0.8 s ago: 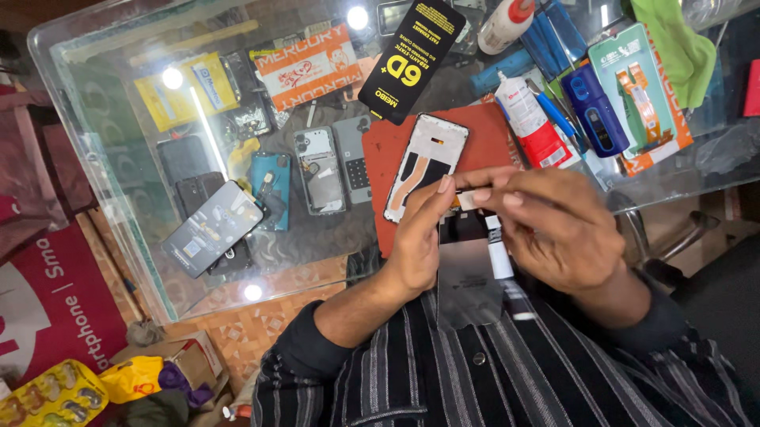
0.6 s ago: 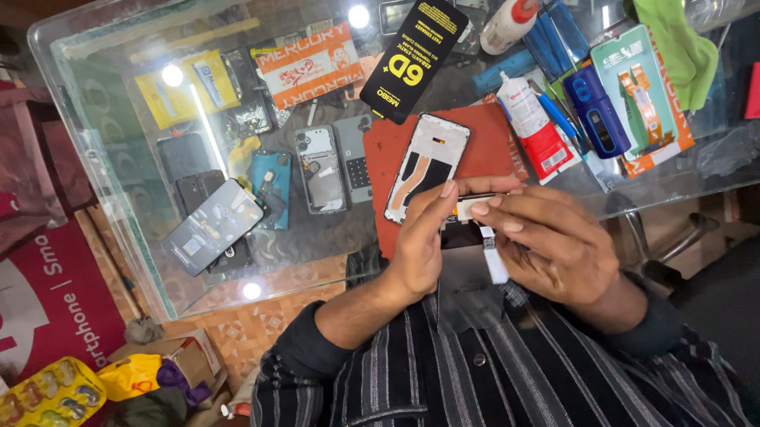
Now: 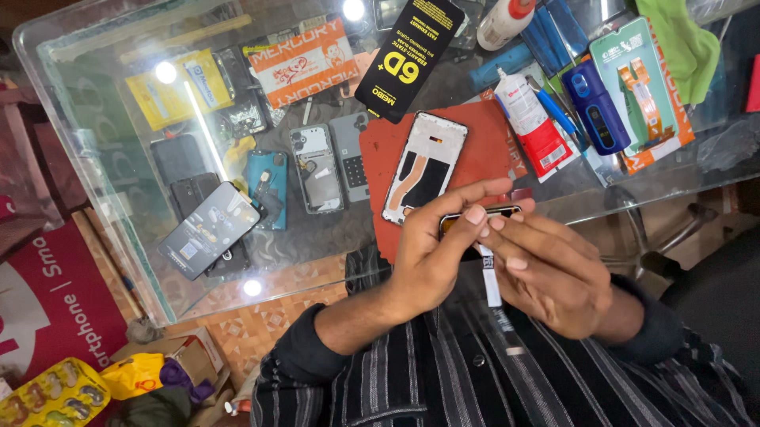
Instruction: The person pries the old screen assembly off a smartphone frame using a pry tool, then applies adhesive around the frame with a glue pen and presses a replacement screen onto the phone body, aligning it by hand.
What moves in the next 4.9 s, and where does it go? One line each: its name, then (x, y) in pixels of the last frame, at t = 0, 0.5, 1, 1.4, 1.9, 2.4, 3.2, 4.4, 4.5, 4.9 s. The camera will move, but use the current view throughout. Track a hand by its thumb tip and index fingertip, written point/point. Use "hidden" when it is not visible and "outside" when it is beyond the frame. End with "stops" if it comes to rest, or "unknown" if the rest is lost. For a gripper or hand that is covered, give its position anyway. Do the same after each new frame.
replacement phone screen: (475, 268) (471, 268) (471, 270) (479, 251) (579, 92) (493, 104) (553, 112) (508, 206) stops
open smartphone frame with copper ribbon: (425, 168) (425, 168) (425, 168) (425, 168) (425, 168) (411, 169) (407, 151) (393, 206) stops
left hand: (478, 212)/(504, 187) (472, 220)/(484, 185) (468, 223)/(467, 179) (451, 245)/(450, 186) (365, 232)/(366, 215) (374, 225)/(381, 200) (420, 188)/(363, 139) (382, 238)/(365, 132) (384, 238)/(367, 131) (387, 233)/(366, 131)
right hand: (488, 258)/(523, 252) (526, 228)/(532, 194) (510, 218)/(498, 209) (517, 199)/(517, 190) (548, 161)/(548, 130) (492, 156)/(483, 126) (589, 165)/(553, 99) (525, 261)/(509, 168) (525, 263)/(509, 168) (529, 267)/(514, 170)

